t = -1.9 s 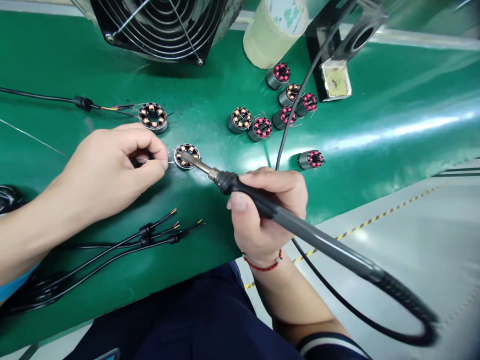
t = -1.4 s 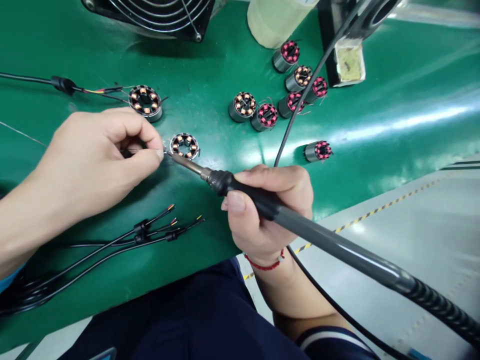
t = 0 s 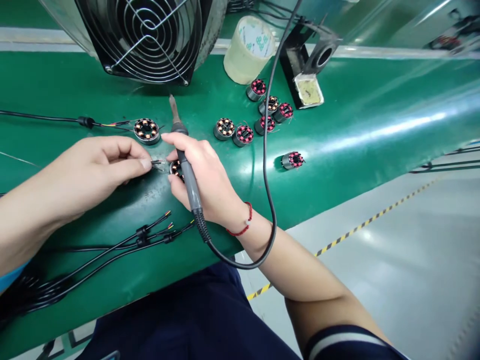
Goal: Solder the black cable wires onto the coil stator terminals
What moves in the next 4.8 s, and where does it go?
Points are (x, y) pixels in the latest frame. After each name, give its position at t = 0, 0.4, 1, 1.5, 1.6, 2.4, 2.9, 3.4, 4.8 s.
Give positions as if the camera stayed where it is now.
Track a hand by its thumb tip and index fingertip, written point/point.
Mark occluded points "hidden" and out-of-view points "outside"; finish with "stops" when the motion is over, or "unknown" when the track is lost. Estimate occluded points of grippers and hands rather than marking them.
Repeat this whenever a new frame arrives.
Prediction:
soldering iron: (187, 170) (184, 175) (187, 171) (187, 170) (186, 168) (190, 167) (188, 167) (184, 175) (207, 176)
copper coil stator: (177, 170) (176, 171) (175, 173) (178, 170) (178, 171) (181, 173) (179, 170) (172, 174) outside
black cable: (152, 163) (157, 166) (158, 170) (128, 166) (127, 166) (128, 167) (130, 165) (127, 167) outside
thin silver solder wire: (19, 159) (28, 161) (29, 158) (29, 156) (28, 155) (26, 145) (23, 148) (13, 136) hidden
left hand: (151, 162)/(148, 170) (157, 163)/(150, 168) (157, 163)/(152, 169) (157, 168)/(148, 172) (156, 168)/(147, 172) (157, 169)/(150, 175) (160, 167)/(154, 174) (161, 167)/(150, 184) outside
right hand: (177, 173)/(157, 140) (177, 176)/(152, 144) (174, 163)/(154, 139) (171, 169)/(154, 135) (170, 170)/(154, 136) (169, 174)/(157, 135) (175, 166)/(155, 136) (176, 176)/(154, 146) (196, 179)/(182, 139)

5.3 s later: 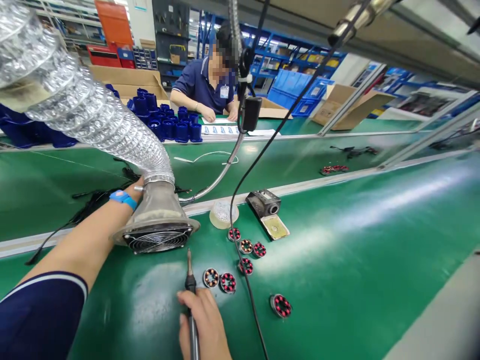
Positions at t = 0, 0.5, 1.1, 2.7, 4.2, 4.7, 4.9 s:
soldering iron: (192, 318) (195, 327) (196, 320) (203, 330) outside (256, 335) (237, 315)
right hand: (190, 318)/(176, 297) (191, 319)/(175, 306) (190, 314)/(177, 303) (200, 311)/(184, 301) (198, 357)/(183, 341) (233, 314)/(223, 292) (224, 298)/(214, 280)

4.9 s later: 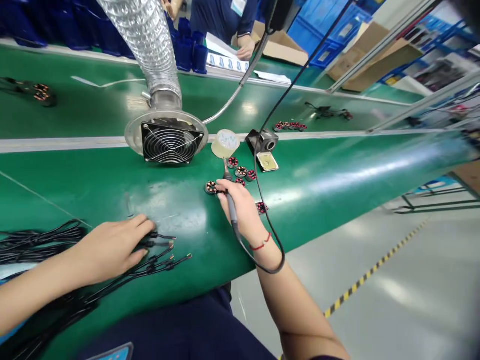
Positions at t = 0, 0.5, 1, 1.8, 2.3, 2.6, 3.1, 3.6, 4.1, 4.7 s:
soldering iron: (231, 203) (191, 219) (187, 211) (186, 220) (183, 219) (181, 222) (187, 221) (192, 216) stops
copper coil stator: (211, 188) (174, 205) (175, 205) (173, 214) (173, 215) (171, 220) (174, 214) (177, 212) (181, 209) (182, 211)
thin silver solder wire: (45, 201) (57, 172) (91, 173) (112, 169) (112, 172) (111, 173) (89, 192) (87, 194) (110, 175) (97, 188)
left hand: (144, 243)/(150, 234) (155, 209)/(164, 210) (161, 202)/(162, 206) (169, 210)/(163, 216) (169, 212)/(170, 215) (167, 217)/(166, 223) (167, 196)/(157, 204) (169, 204)/(165, 209) (174, 212)/(169, 213) (161, 233)/(160, 235)
right hand: (223, 193)/(215, 183) (190, 217)/(172, 201) (177, 213)/(173, 194) (178, 217)/(169, 201) (173, 221)/(169, 197) (174, 224)/(165, 204) (179, 220)/(171, 199) (179, 219)/(177, 197) (177, 214)/(182, 192) (190, 219)/(179, 194)

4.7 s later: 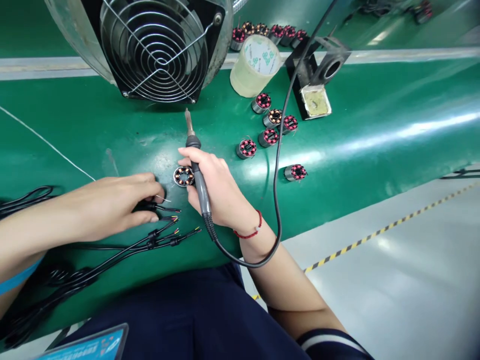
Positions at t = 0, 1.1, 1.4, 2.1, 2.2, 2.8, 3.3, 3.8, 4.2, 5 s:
soldering iron: (200, 184) (202, 197) (203, 197) (230, 199) (236, 203) (245, 213) (244, 211) (207, 185) (200, 178) (199, 178)
black cable: (151, 205) (152, 195) (157, 193) (152, 181) (152, 180) (154, 178) (154, 178) (155, 177) (154, 176) (141, 173)
thin silver solder wire: (49, 144) (24, 140) (33, 136) (34, 166) (38, 167) (56, 171) (56, 172) (52, 170) (43, 167) (48, 136)
left hand: (156, 205)/(157, 206) (154, 195)/(152, 197) (159, 181)/(158, 199) (163, 178)/(157, 185) (164, 176)/(158, 184) (162, 176)/(159, 183) (161, 174)/(159, 181) (161, 173)/(161, 179) stops
right hand: (195, 187)/(176, 153) (174, 192)/(173, 164) (173, 190)/(176, 161) (200, 182)/(195, 159) (206, 189)/(202, 172) (211, 199)/(213, 191) (213, 198)/(215, 187) (185, 175)/(174, 151) (180, 174)/(174, 144) (176, 175)/(173, 145)

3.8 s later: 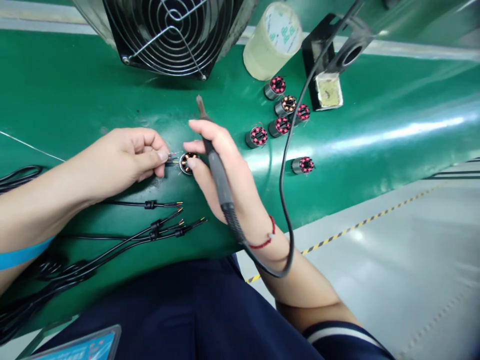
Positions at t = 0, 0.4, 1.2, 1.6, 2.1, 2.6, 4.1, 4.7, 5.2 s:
soldering iron: (218, 172) (209, 164) (210, 164) (212, 169) (212, 170) (206, 168) (231, 169) (230, 161) (233, 157)
black cable: (157, 162) (157, 160) (144, 156) (146, 153) (150, 154) (146, 155) (139, 165) stops
thin silver solder wire: (31, 147) (26, 143) (32, 105) (31, 109) (25, 122) (32, 112) outside stops
left hand: (164, 158)/(165, 165) (164, 156)/(165, 159) (165, 155)/(167, 162) (164, 156)/(165, 160) (163, 154)/(161, 156) (164, 156)/(163, 164) outside outside outside
right hand: (194, 161)/(184, 131) (186, 160)/(183, 124) (183, 160)/(184, 124) (185, 161)/(186, 127) (186, 163)/(186, 128) (182, 161)/(180, 125) (210, 150)/(212, 112) (210, 147)/(208, 110) (214, 143)/(210, 114)

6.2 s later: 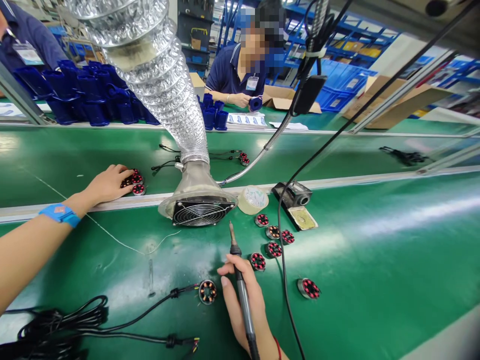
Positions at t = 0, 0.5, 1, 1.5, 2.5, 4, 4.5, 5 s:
soldering iron: (241, 290) (241, 295) (304, 308) (324, 326) (315, 320) (282, 344) (259, 342) (244, 328)
bunch of pink and copper coil stators: (133, 181) (129, 177) (131, 218) (261, 246) (240, 243) stops
left hand: (135, 184)/(134, 174) (142, 175)/(129, 174) (127, 235)/(148, 194) (257, 264)/(263, 242) (142, 183)/(132, 183) unknown
right hand: (228, 275)/(225, 259) (228, 275)/(224, 260) (279, 283)/(293, 267) (298, 287)/(319, 273) (287, 288)/(302, 274) (252, 312)/(259, 296) (232, 310)/(236, 294) (221, 299)/(215, 277)

